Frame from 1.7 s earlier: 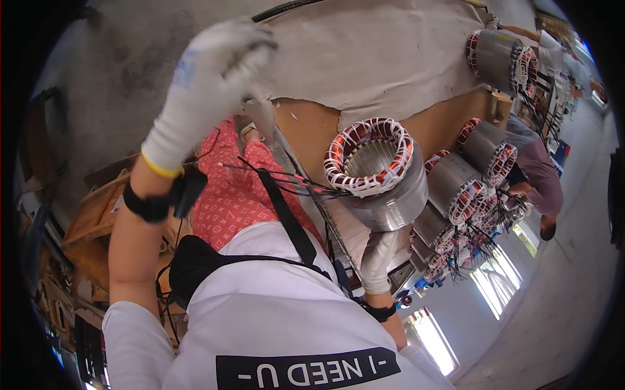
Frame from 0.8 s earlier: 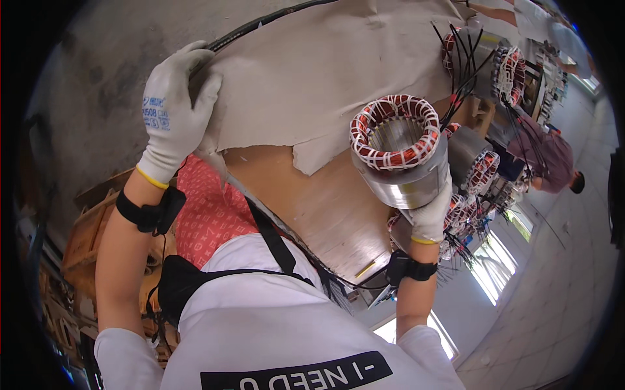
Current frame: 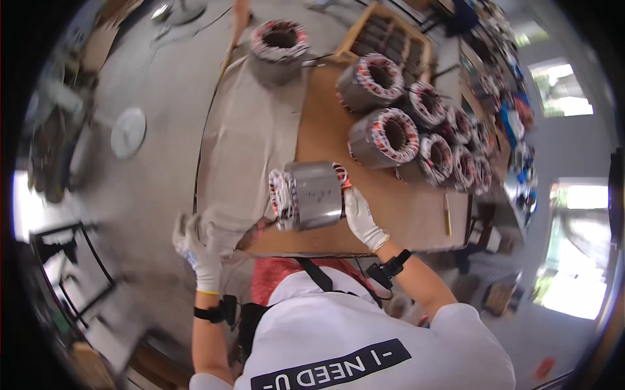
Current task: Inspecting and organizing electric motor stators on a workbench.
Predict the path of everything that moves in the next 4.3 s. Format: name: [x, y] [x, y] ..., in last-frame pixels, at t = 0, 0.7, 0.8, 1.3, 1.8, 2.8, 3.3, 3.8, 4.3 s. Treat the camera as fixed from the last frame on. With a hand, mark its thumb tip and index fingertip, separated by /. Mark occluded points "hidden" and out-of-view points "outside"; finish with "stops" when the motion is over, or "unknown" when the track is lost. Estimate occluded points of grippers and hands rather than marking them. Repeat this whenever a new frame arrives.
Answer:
steel stator with laced copper windings: [310, 196] [329, 222] [345, 224] [386, 213] [419, 215] stops
steel stator with laced copper windings: [278, 53] [278, 53] [278, 53] [278, 53] [278, 53] [281, 57] [285, 66] [272, 104] [271, 133]
left hand: [209, 222]/[200, 215] [325, 238]/[321, 227] [346, 241]/[338, 232] [416, 227]/[403, 228] [424, 243]/[429, 228] [228, 151]/[211, 156] [219, 157]/[204, 167] [215, 153]/[199, 160] [216, 156]/[200, 163]
right hand: [350, 188]/[346, 186] [354, 198]/[340, 201] [370, 200]/[355, 202] [409, 194]/[400, 193] [413, 241]/[412, 242] [311, 55]/[318, 53] [299, 61]/[302, 48] [305, 99]/[297, 74] [305, 126]/[297, 125]

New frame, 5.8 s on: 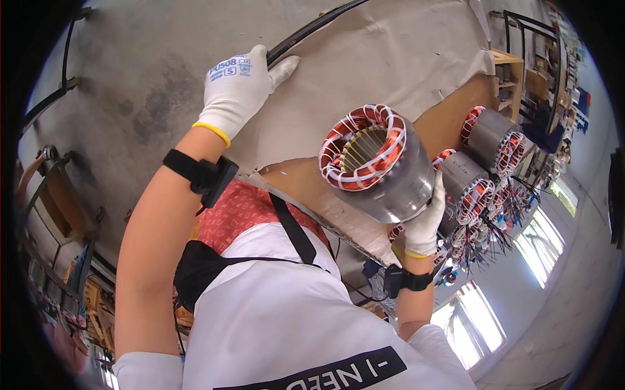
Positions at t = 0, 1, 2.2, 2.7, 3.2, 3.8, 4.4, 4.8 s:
steel stator with laced copper windings: [377, 164] [362, 181] [372, 165] [362, 168] [374, 145] [421, 89] [416, 87] [419, 80]
left hand: [294, 63]/[259, 69] [301, 62]/[265, 60] [362, 182]/[355, 171] [341, 196]/[327, 178] [290, 55]/[272, 32] [289, 65]/[266, 55] [320, 85]/[333, 74] [322, 74]/[340, 49]
right hand: [434, 179]/[421, 162] [402, 213]/[399, 190] [410, 186]/[412, 165] [406, 206]/[398, 193] [406, 191]/[437, 169] [457, 120]/[475, 99] [421, 156]/[455, 133] [435, 147]/[463, 123]

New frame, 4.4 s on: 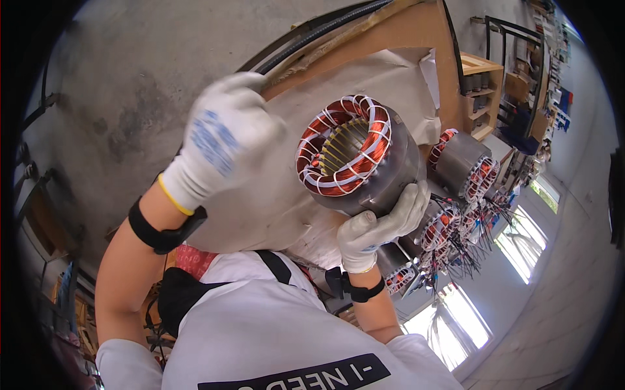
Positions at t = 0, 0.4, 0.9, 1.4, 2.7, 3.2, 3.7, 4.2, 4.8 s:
steel stator with laced copper windings: [358, 158] [364, 151] [405, 103] [403, 102] [326, 225] [326, 218] [338, 187] [370, 147] [348, 186]
large gray-beige paper sheet: [288, 180] [288, 180] [288, 180] [288, 180] [288, 180] [288, 180] [288, 180] [275, 161] [275, 158]
left hand: [266, 139]/[280, 125] [272, 120]/[290, 91] [270, 90]/[258, 56] [270, 89]/[256, 59] [324, 185]/[323, 157] [287, 249]/[277, 229] [240, 111]/[215, 74] [243, 105]/[211, 87] [226, 99]/[215, 84]
right hand: [373, 210]/[413, 182] [388, 201]/[423, 170] [465, 117]/[465, 98] [456, 116]/[463, 98] [342, 243]/[377, 221] [352, 251]/[342, 238] [389, 230]/[379, 205] [427, 197]/[415, 161] [381, 221]/[400, 198]

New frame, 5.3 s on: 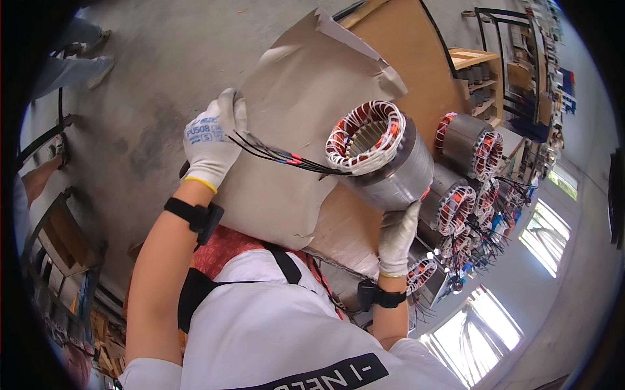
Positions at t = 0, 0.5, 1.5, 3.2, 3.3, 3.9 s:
steel stator with laced copper windings: [380, 155] [410, 119] [436, 84] [418, 183] [418, 184] [421, 212]
large gray-beige paper sheet: [293, 136] [297, 135] [318, 128] [318, 128] [318, 128] [315, 145]
left hand: [241, 103]/[231, 93] [236, 107]/[228, 96] [305, 81]/[310, 49] [407, 209]/[402, 192] [407, 211]/[402, 193] [328, 186]/[360, 159]
right hand: [424, 199]/[409, 177] [446, 164]/[438, 143] [478, 113]/[460, 106] [328, 257]/[327, 242] [329, 259]/[327, 245] [306, 214]/[318, 199]

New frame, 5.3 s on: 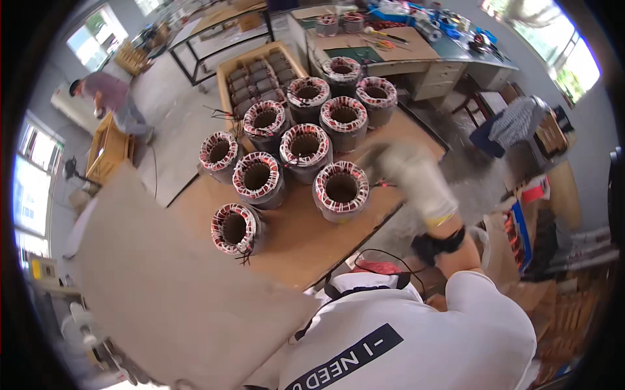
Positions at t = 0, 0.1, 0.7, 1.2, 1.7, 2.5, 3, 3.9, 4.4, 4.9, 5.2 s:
large gray-beige paper sheet: [176, 292] [178, 318] outside [198, 375] outside [266, 388] [277, 374] [300, 324] [371, 300] [404, 275] [466, 196]
yellow-handled knife: [393, 157] [393, 157] [319, 211] [211, 286] [205, 351] [243, 387] [279, 365] [346, 293] [447, 278] [482, 241] [492, 221]
left hand: [185, 374]/[184, 366] [206, 387]/[185, 383] outside outside outside outside outside [297, 362]/[289, 346] [328, 363]/[327, 346] [447, 269]/[425, 255] [497, 151]/[473, 142]
right hand: [366, 184]/[350, 171] [414, 114]/[407, 108] [352, 164]/[348, 140] [251, 333]/[211, 285] [224, 378]/[205, 368] outside [319, 355]/[306, 349] [380, 341]/[383, 318] [450, 323]/[435, 332] [504, 248]/[488, 231] [519, 240]/[509, 215]

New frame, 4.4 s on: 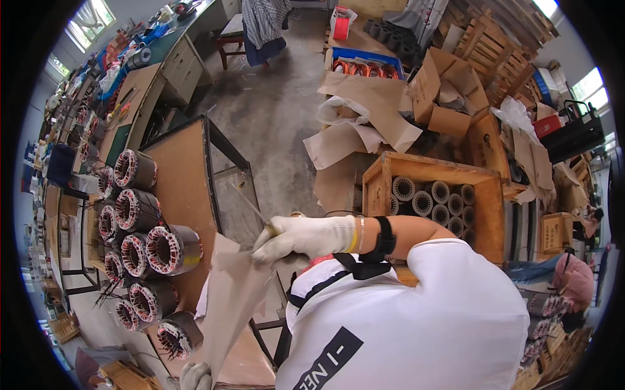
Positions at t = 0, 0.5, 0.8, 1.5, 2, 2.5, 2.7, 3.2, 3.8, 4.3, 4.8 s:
large gray-beige paper sheet: [232, 297] [236, 210] [196, 111] outside [319, 13] [443, 56] [466, 61] hidden hidden hidden hidden
yellow-handled knife: [254, 210] [254, 121] [251, 83] outside hidden hidden hidden hidden hidden hidden hidden
left hand: [220, 382]/[210, 371] [153, 265]/[168, 258] [125, 130]/[129, 141] outside outside [224, 59]/[223, 61] [217, 56]/[215, 62] [229, 46]/[225, 51] [199, 54]/[197, 61] [160, 81]/[159, 89] [156, 86]/[157, 95]
right hand: [256, 261]/[273, 273] [243, 131]/[231, 136] [259, 98]/[235, 99] [293, 3]/[318, 1] [347, 21]/[348, 24] [467, 68]/[461, 67] [482, 68]/[474, 67] [398, 85]/[396, 88] [306, 13]/[305, 15] [202, 20]/[202, 22] [163, 31]/[163, 33]

